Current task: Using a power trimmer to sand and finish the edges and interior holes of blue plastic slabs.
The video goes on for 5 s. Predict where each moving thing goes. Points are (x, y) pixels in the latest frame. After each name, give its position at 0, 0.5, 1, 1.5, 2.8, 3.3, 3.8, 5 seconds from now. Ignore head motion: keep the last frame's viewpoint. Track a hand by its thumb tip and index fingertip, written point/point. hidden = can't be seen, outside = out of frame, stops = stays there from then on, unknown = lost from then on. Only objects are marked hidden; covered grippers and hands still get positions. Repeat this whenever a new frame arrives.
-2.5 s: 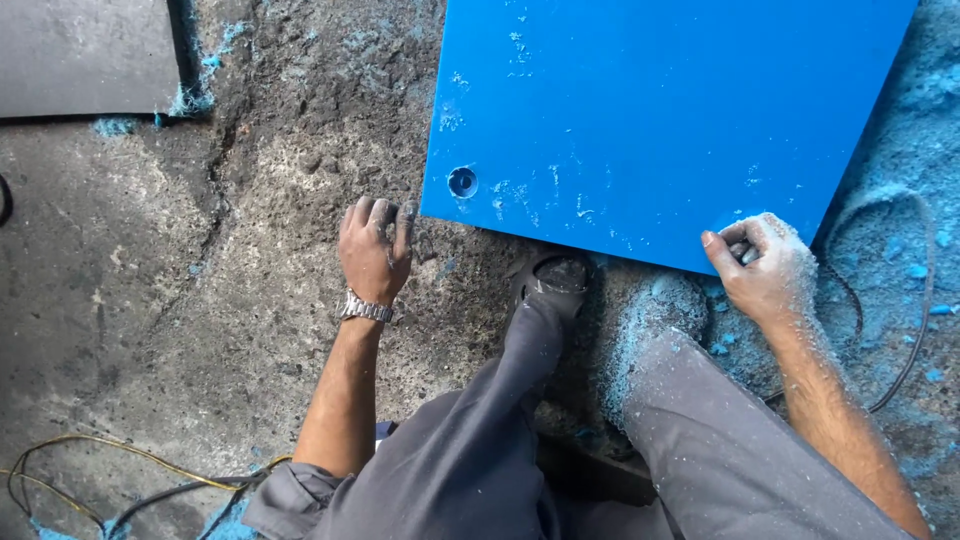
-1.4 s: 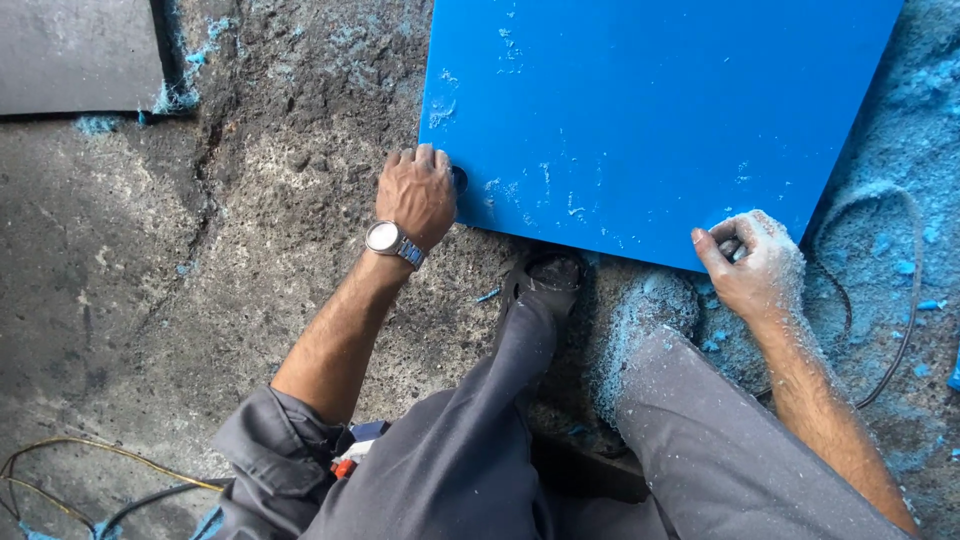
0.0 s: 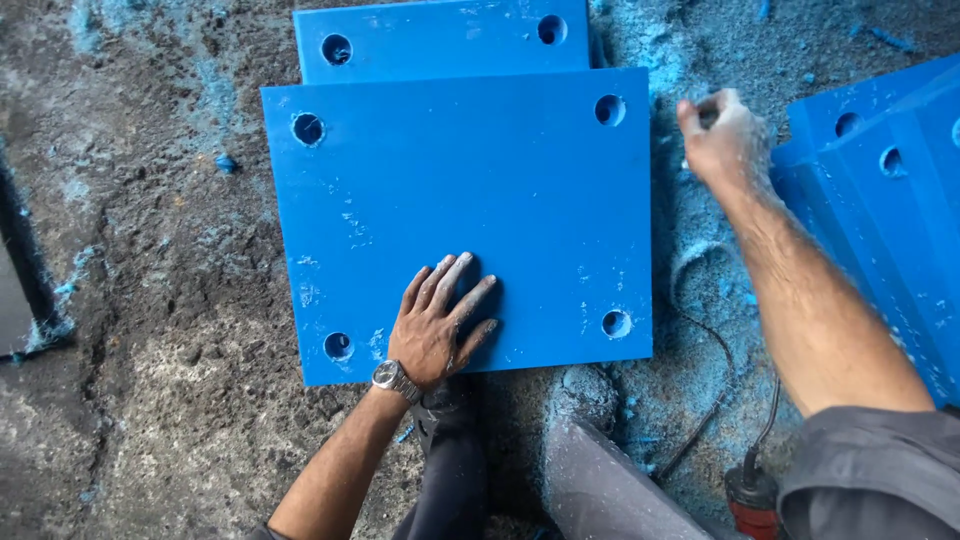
red and black corded power trimmer: (754, 510) hidden hidden hidden hidden hidden (747, 499) outside
left hand: (491, 321)/(489, 273) (367, 131)/(343, 111) (346, 144)/(342, 123) (345, 141)/(342, 124) (471, 329)/(469, 273) (490, 349)/(503, 282) (489, 356)/(500, 293) (807, 534)/(812, 473)
right hand: (677, 111)/(702, 108) (624, 230)/(647, 197) (622, 232)/(642, 195) (619, 233)/(639, 196) (669, 307)/(693, 288) (702, 301)/(712, 299) (837, 480)/(826, 484) (688, 500)/(689, 464)

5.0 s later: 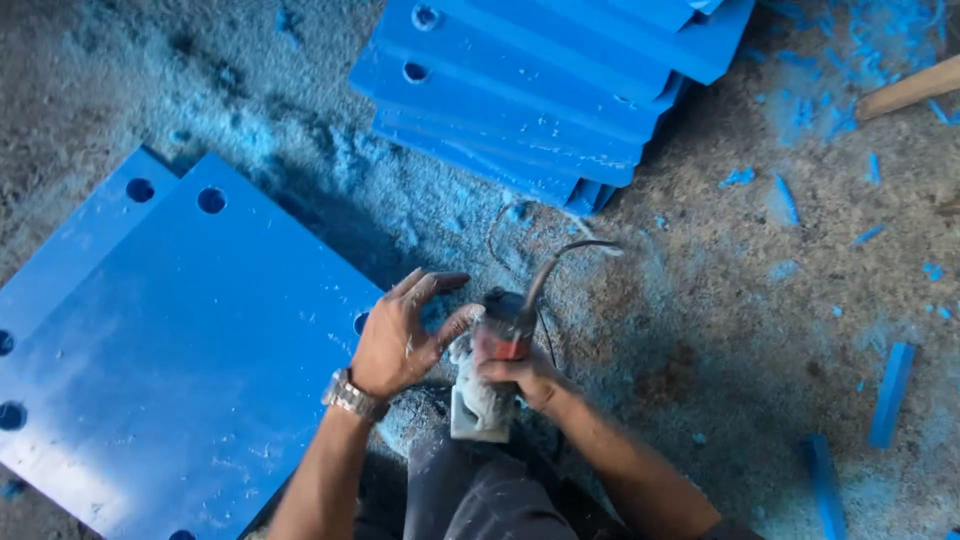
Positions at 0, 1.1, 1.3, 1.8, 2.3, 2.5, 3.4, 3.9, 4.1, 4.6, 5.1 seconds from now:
red and black corded power trimmer: (497, 357) (480, 291) (465, 281) (441, 284) (457, 285) (434, 291) (415, 308) (402, 306) (413, 305) (443, 300) (451, 297)
left hand: (474, 315)/(459, 276) (496, 314)/(456, 245) (510, 298)/(473, 233) (480, 293)/(431, 244) (421, 303)/(389, 263) (380, 314)/(355, 297) (422, 352)/(374, 305) (416, 348)/(370, 303) stops
right hand: (486, 365)/(483, 340) (489, 293)/(472, 266) (445, 292)/(407, 245) (452, 273)/(429, 245) (461, 267)/(455, 248) (417, 320)/(422, 262) (390, 337)/(393, 285) (376, 331)/(377, 291) (385, 330)/(386, 293) (416, 333)/(422, 292) (424, 331)/(433, 281)

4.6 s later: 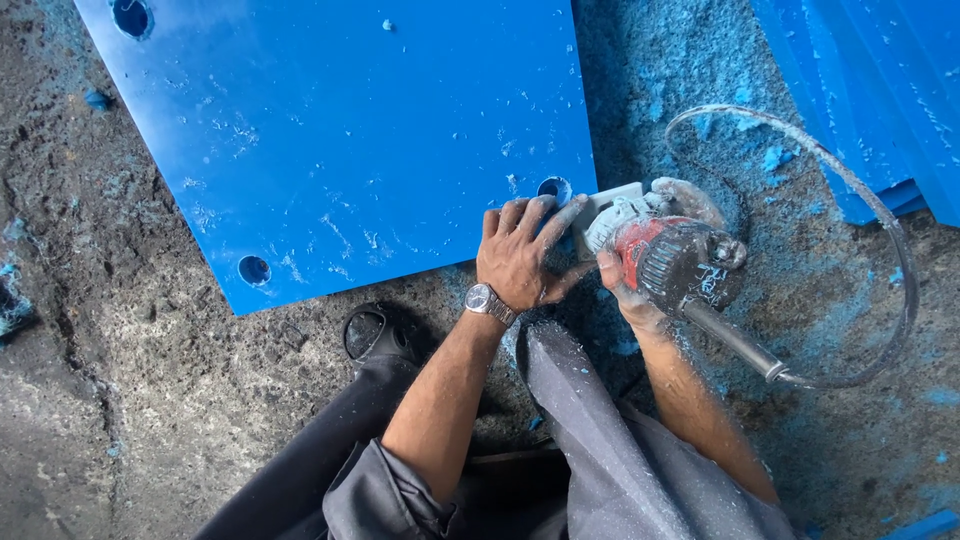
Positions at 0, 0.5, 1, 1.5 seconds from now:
left hand: (584, 270)/(579, 198) (584, 269)/(576, 194) (595, 263)/(558, 208) (590, 258)/(558, 211)
right hand: (599, 262)/(638, 222) (601, 259)/(650, 213) (602, 256)/(653, 209) (602, 250)/(657, 207)

